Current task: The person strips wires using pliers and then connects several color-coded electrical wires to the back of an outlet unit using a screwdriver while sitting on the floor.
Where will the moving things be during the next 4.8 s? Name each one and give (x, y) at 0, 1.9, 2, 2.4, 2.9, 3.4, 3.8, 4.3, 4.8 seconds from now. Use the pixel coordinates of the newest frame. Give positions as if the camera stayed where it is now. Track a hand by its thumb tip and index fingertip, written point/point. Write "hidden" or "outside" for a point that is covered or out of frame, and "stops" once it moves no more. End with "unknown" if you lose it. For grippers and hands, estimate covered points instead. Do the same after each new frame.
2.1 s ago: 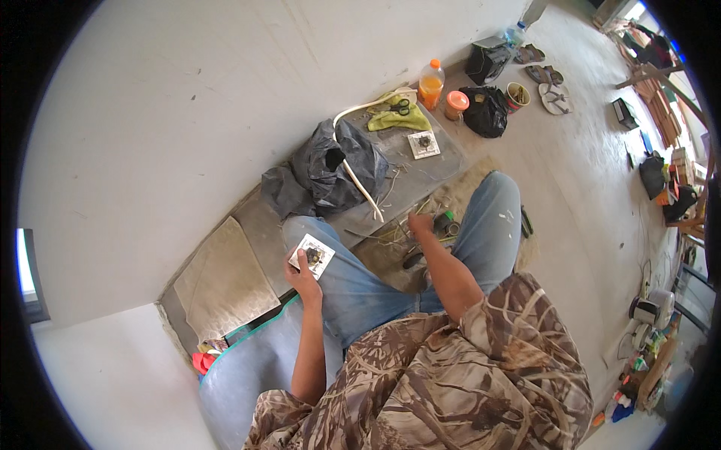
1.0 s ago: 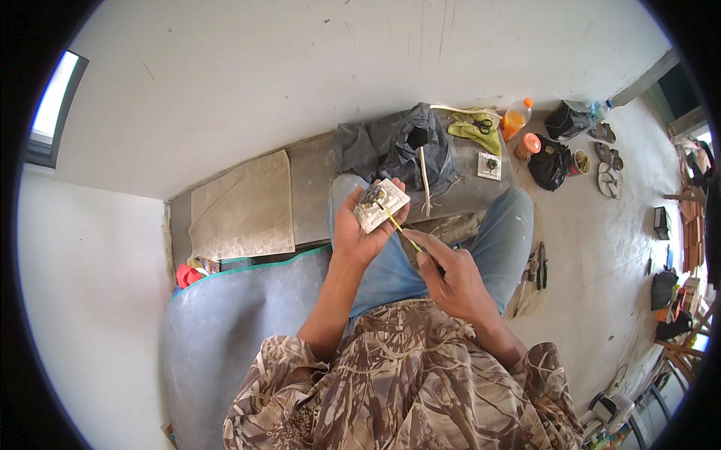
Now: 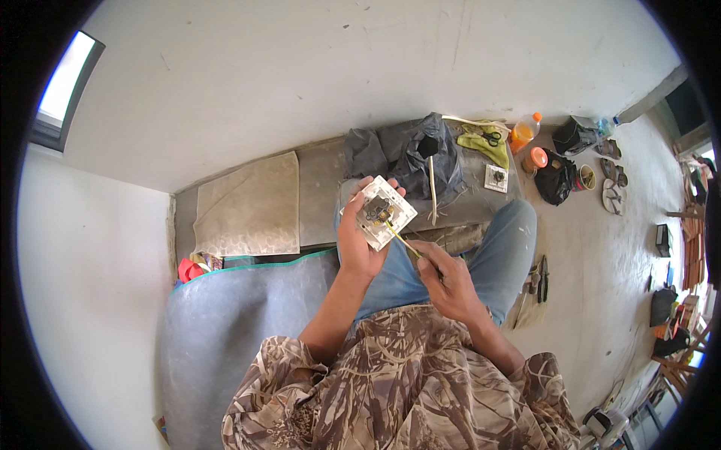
white square outlet unit: (380, 213) (347, 236) (350, 233) (356, 227) (365, 229) (355, 235) (354, 238) (360, 230) (364, 230)
yellow-green wire: (413, 250) (386, 278) (389, 275) (395, 276) (403, 279) (392, 282) (392, 284) (399, 277) (413, 266)
left hand: (357, 195)/(372, 179) (327, 222)/(348, 218) (329, 221)/(350, 216) (336, 214)/(353, 206) (346, 217)/(360, 207) (337, 221)/(355, 215) (336, 226)/(352, 217) (340, 216)/(357, 207) (342, 219)/(357, 206)
right hand: (423, 263)/(413, 242) (477, 368)/(477, 343) (445, 360)/(442, 338) (404, 258)/(399, 261) (393, 257)/(389, 267) (448, 205)/(447, 205) (468, 200)/(463, 197) (483, 202)/(480, 198) (438, 279)/(428, 265)

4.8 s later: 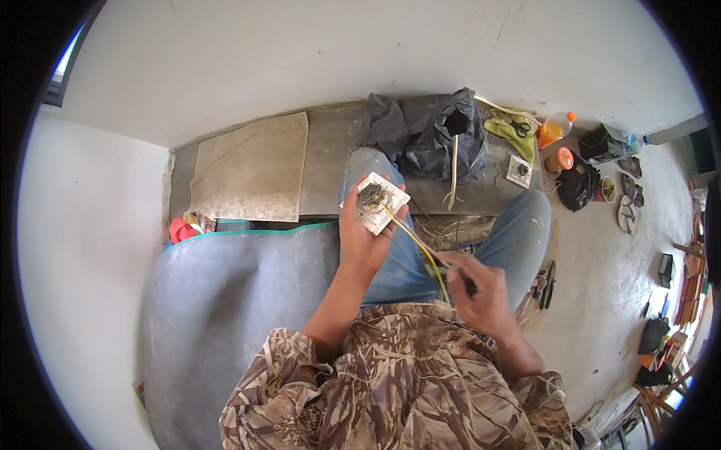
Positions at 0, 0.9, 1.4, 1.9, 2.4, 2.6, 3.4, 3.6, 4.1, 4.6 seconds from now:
white square outlet unit: (376, 202) (384, 199) (386, 200) (390, 196) (395, 194) (397, 193) (405, 202) stops
yellow-green wire: (427, 252) (423, 235) (427, 233) (436, 231) (443, 233) (444, 233) (448, 244) (448, 243) (447, 240) (446, 238)
brown wire: (434, 256) (428, 259) (429, 258) (422, 259) (416, 267) (418, 266) (500, 246) (497, 250) (489, 262) (479, 273)
left hand: (352, 186)/(371, 174) (360, 184)/(380, 171) (363, 185)/(381, 172) (365, 185)/(374, 164) (368, 186)/(380, 159) (368, 185)/(381, 159) (380, 188)/(399, 172) (379, 189)/(397, 169) stops
right hand: (456, 271)/(447, 254) (441, 269)/(433, 252) (441, 272)/(434, 255) (429, 278)/(427, 256) (417, 283)/(417, 260) (419, 282)/(419, 259) (496, 241)/(485, 239) (491, 244)/(481, 242) (475, 252)/(468, 248) (463, 266)/(464, 255)

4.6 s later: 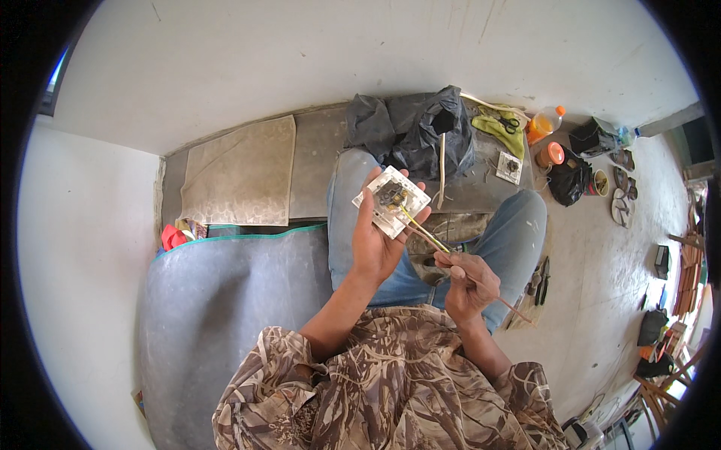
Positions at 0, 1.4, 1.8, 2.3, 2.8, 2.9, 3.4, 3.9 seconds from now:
white square outlet unit: (392, 201) (403, 204) (420, 206) (441, 207) (436, 206) (435, 206) (437, 206) (431, 205)
yellow-green wire: (434, 238) (428, 266) (427, 273) (451, 266) stops
brown wire: (469, 273) (437, 279) (431, 281) (458, 277) (462, 278) (461, 277) stops
clear tester screwdriver: hidden (549, 305) (526, 307) (567, 292) (551, 230) (541, 224) (527, 224) (520, 220)
left hand: (364, 190)/(382, 168) (409, 223)/(398, 177) (424, 222)/(422, 177) (448, 229)/(444, 178) (445, 228)/(436, 175) (445, 228)/(436, 175) (444, 228)/(438, 176) (442, 226)/(431, 174)
right hand: (452, 267)/(453, 256) (456, 283)/(463, 260) (526, 311)/(528, 308) (553, 294)/(572, 283) (534, 242)/(566, 216) (525, 238)/(552, 217) (513, 240)/(550, 220) (510, 237)/(535, 220)

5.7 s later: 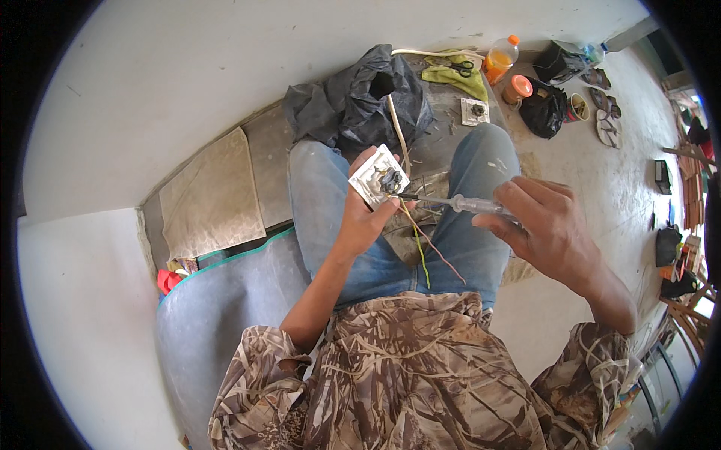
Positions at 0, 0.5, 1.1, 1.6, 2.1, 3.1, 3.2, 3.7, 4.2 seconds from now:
white square outlet unit: hidden (380, 176) (382, 177) (395, 175) (376, 177) (374, 161) (375, 159) (355, 166) (369, 169)
yellow-green wire: hidden (421, 247) (416, 246) (411, 249) (392, 247) hidden hidden hidden (409, 228)
brown wire: hidden (434, 246) (433, 246) (429, 247) (394, 242) (391, 237) (397, 236) (409, 231) (384, 247)
clear tester screwdriver: (464, 204) (463, 205) (464, 208) (464, 213) (538, 254) (512, 256) stops
green and black ratchet screwdriver: (490, 206) (490, 206) (490, 206) (490, 206) (490, 206) (490, 206) (479, 205) (529, 204) (603, 205)
right hand: (494, 221)/(503, 205) (487, 220)/(503, 208) (497, 230)/(479, 210) (489, 229)/(473, 214) (533, 255)/(539, 245) (474, 214)/(475, 194) (470, 212)/(466, 194) (477, 213)/(474, 196) (595, 224)/(604, 209)

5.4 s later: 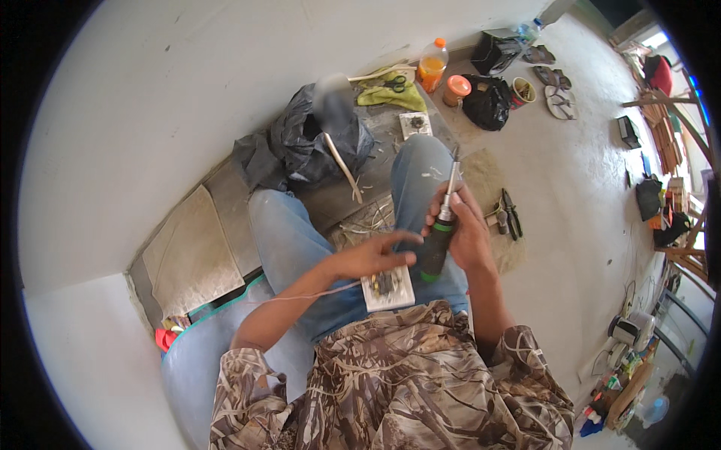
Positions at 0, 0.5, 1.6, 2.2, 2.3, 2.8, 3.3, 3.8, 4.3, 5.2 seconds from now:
white square outlet unit: (388, 287) (419, 311) stops
brown wire: (306, 296) (347, 282) stops
green and black ratchet screwdriver: (437, 242) (439, 259) (387, 272) (412, 277) (418, 276) (439, 258) (451, 259) (456, 260) (461, 278) (452, 281)
metal screwdriver shaft: (453, 178) (442, 190) (535, 171) (467, 194) (471, 192) (447, 191) (456, 197) (445, 207) (444, 230) (446, 228)
left hand: (414, 257)/(416, 249) (423, 291)/(424, 308) (370, 308)/(368, 308) (394, 307)/(389, 301) (400, 307)/(395, 300) (408, 289)/(397, 294) (410, 285)/(404, 290) (429, 286)/(412, 296) (441, 228)/(444, 234) (452, 233)/(446, 237)
right hand: (461, 190)/(442, 192) (453, 194)/(435, 193) (565, 146)/(557, 146) (507, 148)/(495, 156) (510, 149)/(498, 155) (467, 159)/(451, 180) (477, 168)/(458, 193) (458, 178)/(439, 188) (449, 198)/(438, 214) (465, 176)/(460, 185)

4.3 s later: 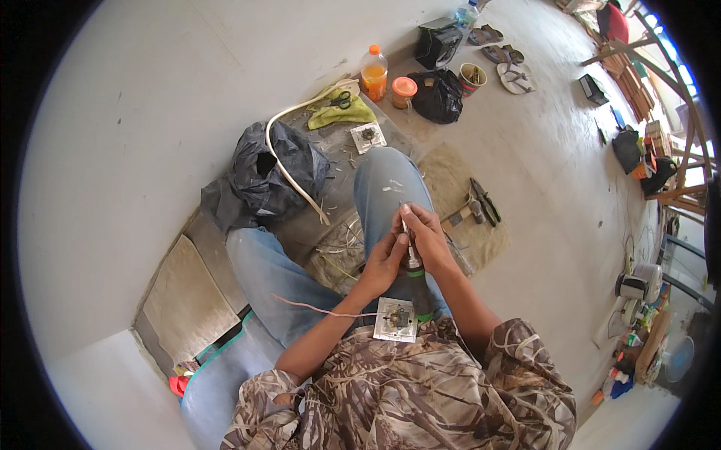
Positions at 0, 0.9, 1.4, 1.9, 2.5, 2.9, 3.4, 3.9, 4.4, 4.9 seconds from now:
white square outlet unit: (395, 319) (395, 319) (395, 319) (395, 319) (374, 315) (330, 285) (292, 264) (273, 268) (280, 266) (287, 268)
brown wire: (323, 312) (323, 312) (323, 312) (323, 312) (317, 344) (322, 337) (328, 327) (323, 325) (320, 324) (309, 348)
green and black ratchet screwdriver: (418, 286) (425, 284) (425, 288) (423, 287) (442, 266) (497, 232) (436, 254) (409, 256) (410, 253) (405, 261)
metal screwdriver shaft: (408, 236) (412, 233) (411, 236) (408, 236) (414, 222) (440, 187) (361, 253) (337, 261) stops
left hand: (404, 235)/(411, 240) (418, 237)/(415, 242) (418, 238)/(413, 246) (416, 234)/(410, 246) (398, 291)/(389, 281) (335, 271)/(357, 259) (302, 240)/(324, 221) (285, 242)/(300, 221) (294, 240)/(312, 218) (301, 240)/(318, 224)
right hand: (404, 205)/(398, 223) (417, 180)/(415, 189) (394, 204)/(406, 222) (397, 206)/(402, 214) (455, 287)/(448, 270) (529, 256)/(511, 215) (457, 274)/(470, 235) (428, 273)/(434, 240) (430, 268)/(431, 236) (432, 277)/(412, 249)

